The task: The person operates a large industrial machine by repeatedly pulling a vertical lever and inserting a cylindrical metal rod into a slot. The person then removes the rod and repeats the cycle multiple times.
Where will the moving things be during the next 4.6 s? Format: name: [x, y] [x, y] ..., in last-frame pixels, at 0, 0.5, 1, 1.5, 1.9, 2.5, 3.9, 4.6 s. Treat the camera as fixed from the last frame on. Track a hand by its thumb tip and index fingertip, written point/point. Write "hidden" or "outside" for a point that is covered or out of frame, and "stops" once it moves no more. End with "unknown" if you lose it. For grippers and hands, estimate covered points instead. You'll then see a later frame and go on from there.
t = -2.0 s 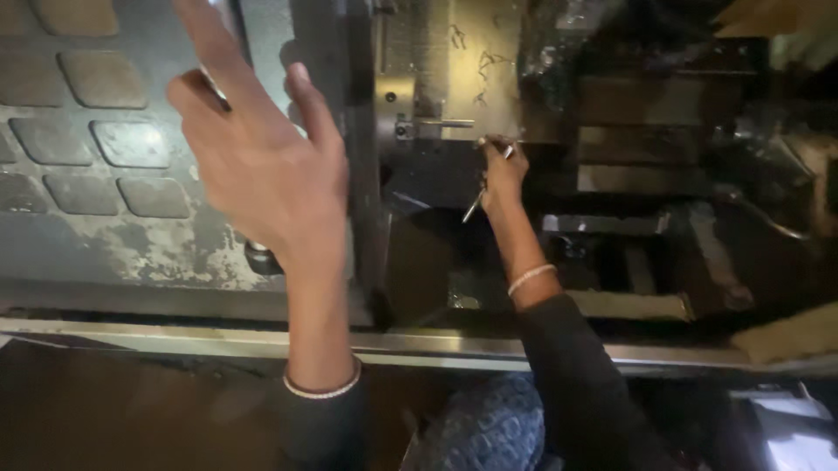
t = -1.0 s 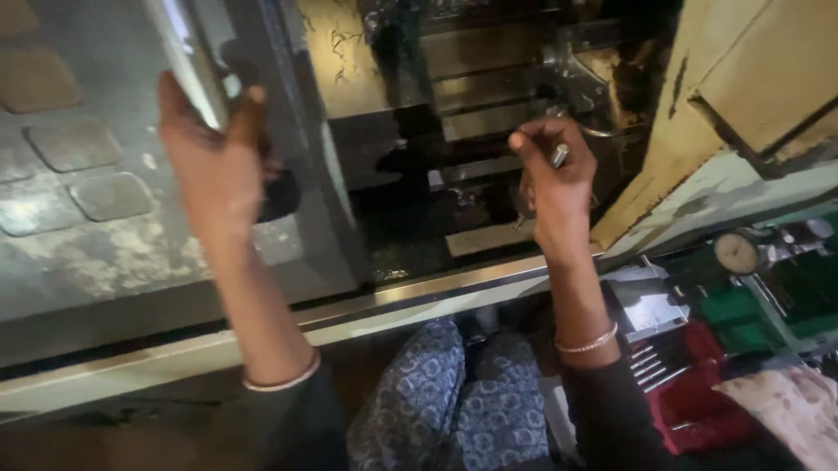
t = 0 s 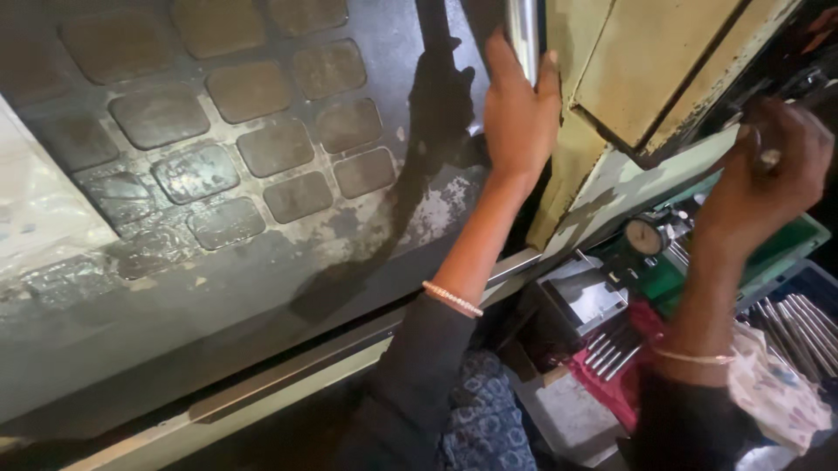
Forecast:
grey sliding machine door with steel handle: [194, 173] [262, 151] stops
cylindrical steel rod: [766, 161] [770, 131] [765, 125] [766, 132] [758, 127] [767, 130] [606, 286] [600, 280]
left hand: [547, 53]/[502, 24] [553, 47]/[505, 20] [553, 51]/[506, 14] [568, 61]/[523, 20] [596, 51]/[549, 9] [596, 44]/[556, 7] [603, 89]/[559, 64] [602, 111]/[556, 70]
right hand: [750, 135]/[760, 106] [752, 118]/[754, 113] [747, 125]/[747, 119] [761, 130]/[757, 119] [759, 121]/[757, 117] [756, 119]/[758, 96] [585, 288]/[593, 279] [583, 281]/[595, 280]

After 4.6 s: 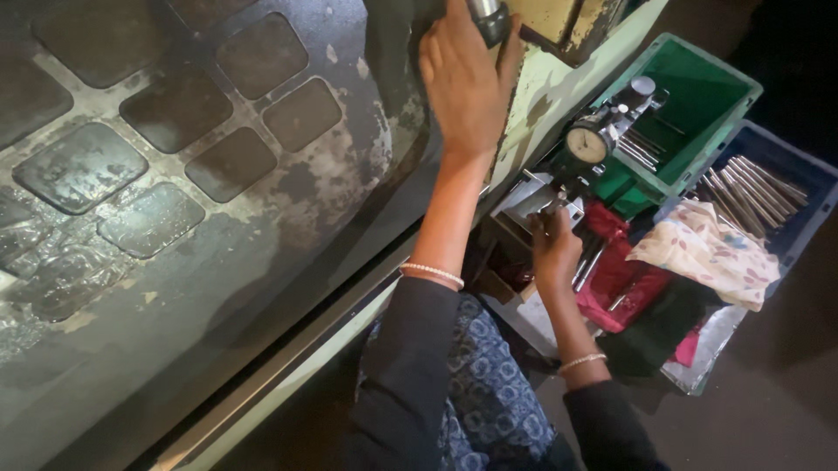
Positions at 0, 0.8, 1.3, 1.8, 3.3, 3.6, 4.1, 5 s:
cylindrical steel rod: [553, 213] [561, 200] [560, 197] [561, 203] [561, 200] [561, 198] [562, 196] [578, 198]
left hand: [517, 30]/outside [513, 36]/outside [510, 38]/outside [514, 45]/outside [513, 44]/outside [517, 48]/outside [513, 46]/outside [535, 170]/[502, 137]
right hand: [536, 218]/[548, 215] [547, 201]/[558, 199] [545, 195]/[557, 198] [545, 203]/[557, 207] [545, 202]/[557, 202] [545, 197]/[558, 199] [544, 195]/[558, 201] [564, 198]/[580, 199]

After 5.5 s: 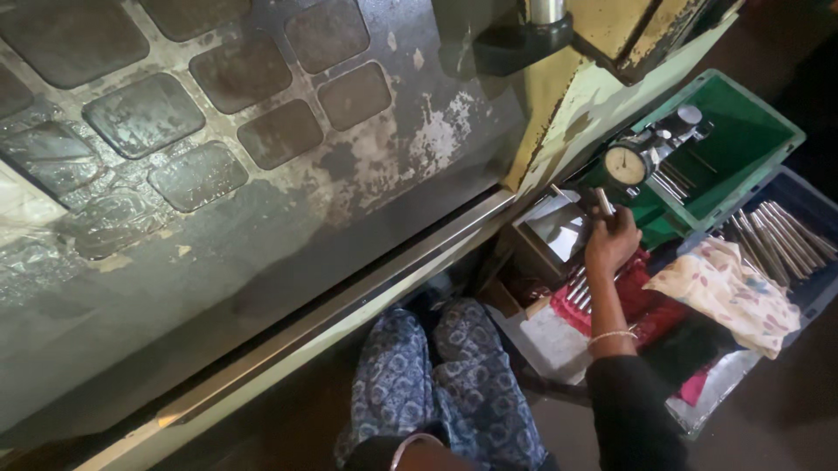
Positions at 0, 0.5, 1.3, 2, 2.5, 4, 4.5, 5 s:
cylindrical steel rod: [608, 212] [597, 248] [553, 260] [540, 266] [529, 279] [529, 300] [551, 256] [513, 272]
square slotted metal gauge: [553, 225] [550, 230] [516, 265] [507, 280] [501, 291] [520, 260] [527, 264] [522, 240]
left hand: [640, 412]/[663, 393] [538, 251]/[537, 226] [504, 250]/[514, 254] [502, 258]/[513, 270] [501, 267]/[508, 273] [505, 249]/[516, 254] [516, 240]/[526, 252] [504, 227]/[516, 236]
right hand: [596, 210]/[609, 212] [582, 244]/[585, 245] [533, 266]/[528, 261] [553, 275]/[549, 264] [548, 295]/[537, 286] [523, 302]/[522, 271] [544, 273]/[551, 251] [527, 293]/[529, 265]

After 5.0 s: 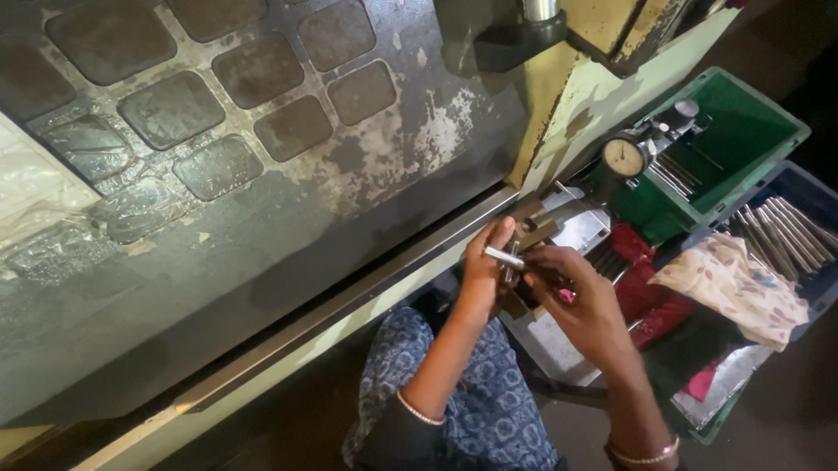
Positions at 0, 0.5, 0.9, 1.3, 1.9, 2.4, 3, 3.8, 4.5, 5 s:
cylindrical steel rod: [517, 263] [508, 273] [512, 286] [520, 282] [537, 277] [560, 260] [545, 271] [621, 207] [680, 196] [668, 175]
square slotted metal gauge: [526, 233] [525, 234] [535, 252] [531, 247] [511, 250] [516, 261] [510, 259] [550, 219] stops
left hand: [508, 219]/[520, 228] [505, 222]/[519, 228] [521, 233]/[531, 238] [518, 232]/[525, 236] [489, 235]/[497, 236] [482, 248]/[498, 253] [488, 260]/[500, 263] [482, 264]/[482, 256] [474, 268]/[477, 263] [473, 271]/[478, 268]
right hand: [532, 284]/[533, 256] [520, 282]/[519, 298] [526, 286]/[515, 308] [515, 300]/[516, 294] [516, 294]/[521, 289] [538, 274]/[535, 267] [531, 265]/[527, 266] [613, 208]/[625, 211] [670, 194]/[679, 192] [657, 177]/[661, 193]

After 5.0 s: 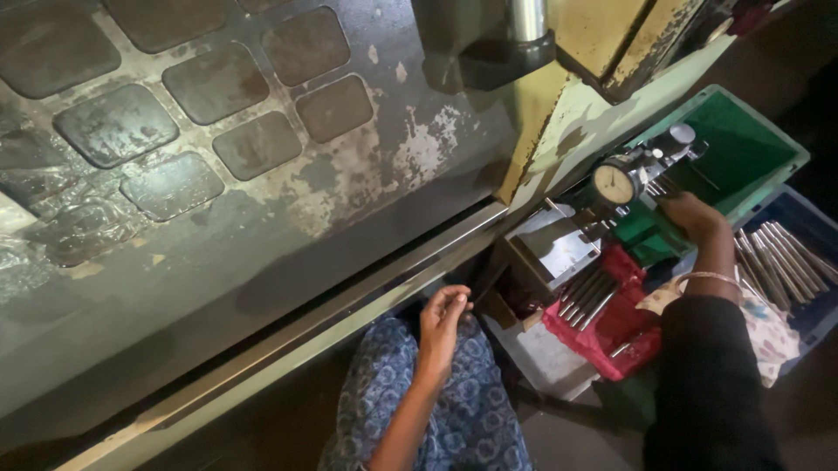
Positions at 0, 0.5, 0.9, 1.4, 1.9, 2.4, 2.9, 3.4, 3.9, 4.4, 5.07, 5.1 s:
cylindrical steel rod: hidden hidden [598, 301] [621, 322] [511, 317] [495, 344] [478, 196] [386, 126] [386, 130] stops
left hand: [463, 296]/[468, 292] [459, 297]/[465, 294] [457, 297]/[464, 294] [450, 291]/[456, 288] [512, 333]/[514, 301] [496, 353]/[501, 321] [354, 171]/[322, 129] [330, 141]/[300, 90] [328, 135]/[302, 82] [334, 143]/[311, 91] stops
right hand: [653, 200]/[656, 216] [668, 225]/[677, 212] [584, 295]/[603, 292] [610, 306]/[618, 309] [525, 289]/[516, 297] [514, 306]/[493, 321] [454, 193]/[445, 163] [362, 117]/[364, 98] [362, 122]/[361, 106] [364, 125]/[366, 113] stops

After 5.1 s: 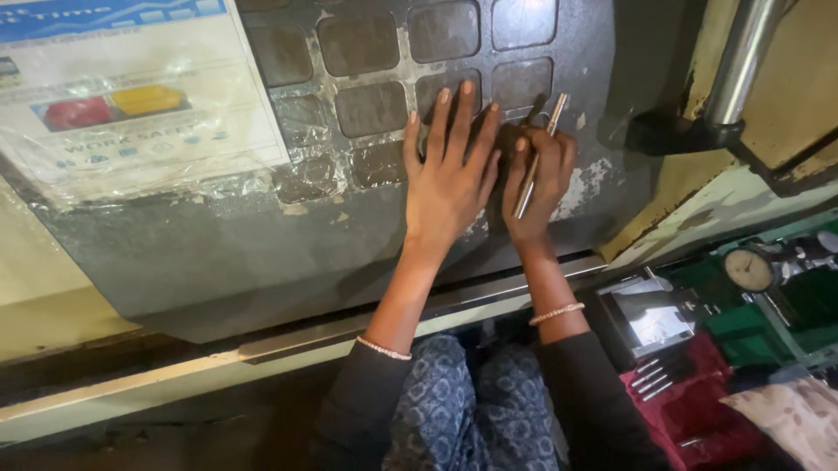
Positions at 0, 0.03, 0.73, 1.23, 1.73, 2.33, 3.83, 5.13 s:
left hand: [493, 154]/[493, 105] [493, 153]/[493, 105] [492, 156]/[492, 108] [492, 155]/[490, 107] [493, 155]/[490, 109] [491, 156]/[490, 109] [490, 153]/[489, 111] [474, 158]/[489, 110]

